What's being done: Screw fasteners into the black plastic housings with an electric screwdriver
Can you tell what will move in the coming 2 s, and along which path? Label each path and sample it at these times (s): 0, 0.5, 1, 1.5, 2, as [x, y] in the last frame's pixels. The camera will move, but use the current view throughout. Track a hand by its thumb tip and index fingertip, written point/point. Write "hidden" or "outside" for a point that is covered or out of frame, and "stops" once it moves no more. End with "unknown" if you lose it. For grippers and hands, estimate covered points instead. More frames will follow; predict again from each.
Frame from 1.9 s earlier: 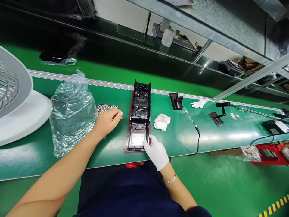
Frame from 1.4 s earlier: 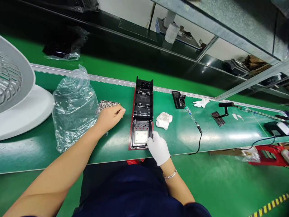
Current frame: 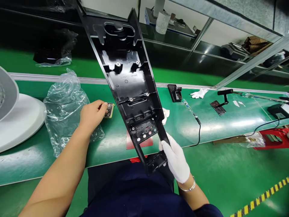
black plastic housing: [133, 96] [134, 93] [134, 93] [136, 97] [136, 102]
right hand: [162, 141]/[156, 140] [164, 142]/[158, 137] [165, 141]/[163, 148] [164, 141]/[159, 142] [162, 140]/[162, 148]

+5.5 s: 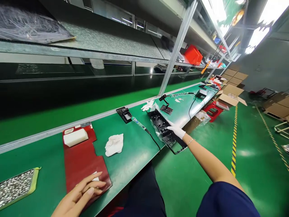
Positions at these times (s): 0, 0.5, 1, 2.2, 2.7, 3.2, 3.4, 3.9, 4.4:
black plastic housing: [165, 130] [161, 126] [147, 118] stops
clear plastic bag: [156, 119] [150, 107] [150, 107] [150, 107] [150, 107] [150, 107] [150, 107] [150, 107] hidden
clear plastic bag: outside outside outside hidden hidden outside outside outside [6, 168]
left hand: [92, 183]/[99, 174] [39, 171]/[49, 170] [14, 180]/[34, 177] [44, 179]/[45, 189] outside/[2, 166] outside outside outside outside
right hand: [167, 127]/[164, 122] [156, 116]/[154, 112] [18, 132]/[26, 129] unknown

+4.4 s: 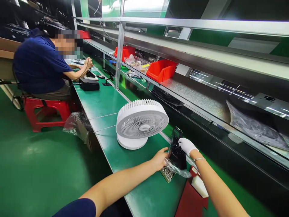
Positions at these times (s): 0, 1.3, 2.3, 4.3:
black plastic housing: [177, 151] [222, 211] outside [169, 216]
clear plastic bag: [177, 164] [150, 162] [150, 160] [150, 190]
left hand: [170, 149]/[171, 150] [137, 163]/[138, 163] [136, 163]/[138, 163] [150, 184]/[152, 196]
right hand: [176, 145]/[179, 145] outside outside [181, 213]/[184, 216]

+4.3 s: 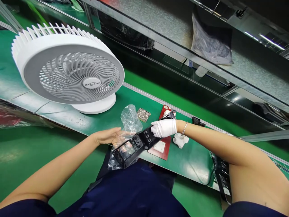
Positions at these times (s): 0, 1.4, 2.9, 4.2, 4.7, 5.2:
black plastic housing: [145, 139] [173, 127] [167, 127] stops
clear plastic bag: [126, 133] [131, 122] hidden [129, 127] stops
corded soldering iron with clear blue handle: [210, 149] [210, 149] [210, 149] [218, 154] [211, 140] [208, 140]
left hand: [124, 129]/[133, 135] [129, 118]/[128, 117] unknown
right hand: [155, 134]/[158, 134] [174, 132]/[173, 133] [179, 139]/[179, 135] [221, 159]/[221, 158] [214, 143]/[214, 142] [208, 142]/[206, 140]

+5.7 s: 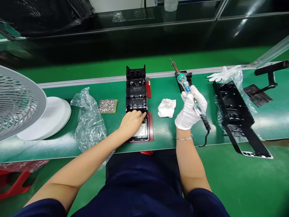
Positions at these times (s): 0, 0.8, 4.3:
corded soldering iron with clear blue handle: [189, 92] [190, 92] [182, 89]
left hand: [141, 118]/[144, 113] [108, 107]/[110, 108] [131, 112]/[134, 115]
right hand: [190, 95]/[190, 92] [192, 93]/[192, 90] [190, 83]/[188, 83]

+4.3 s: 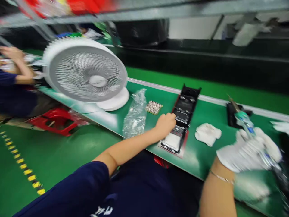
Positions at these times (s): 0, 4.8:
corded soldering iron with clear blue handle: [249, 128] [204, 104]
left hand: [172, 122]/[172, 126] [168, 125]/[167, 117]
right hand: [263, 127]/[256, 125] [220, 78]/[207, 93]

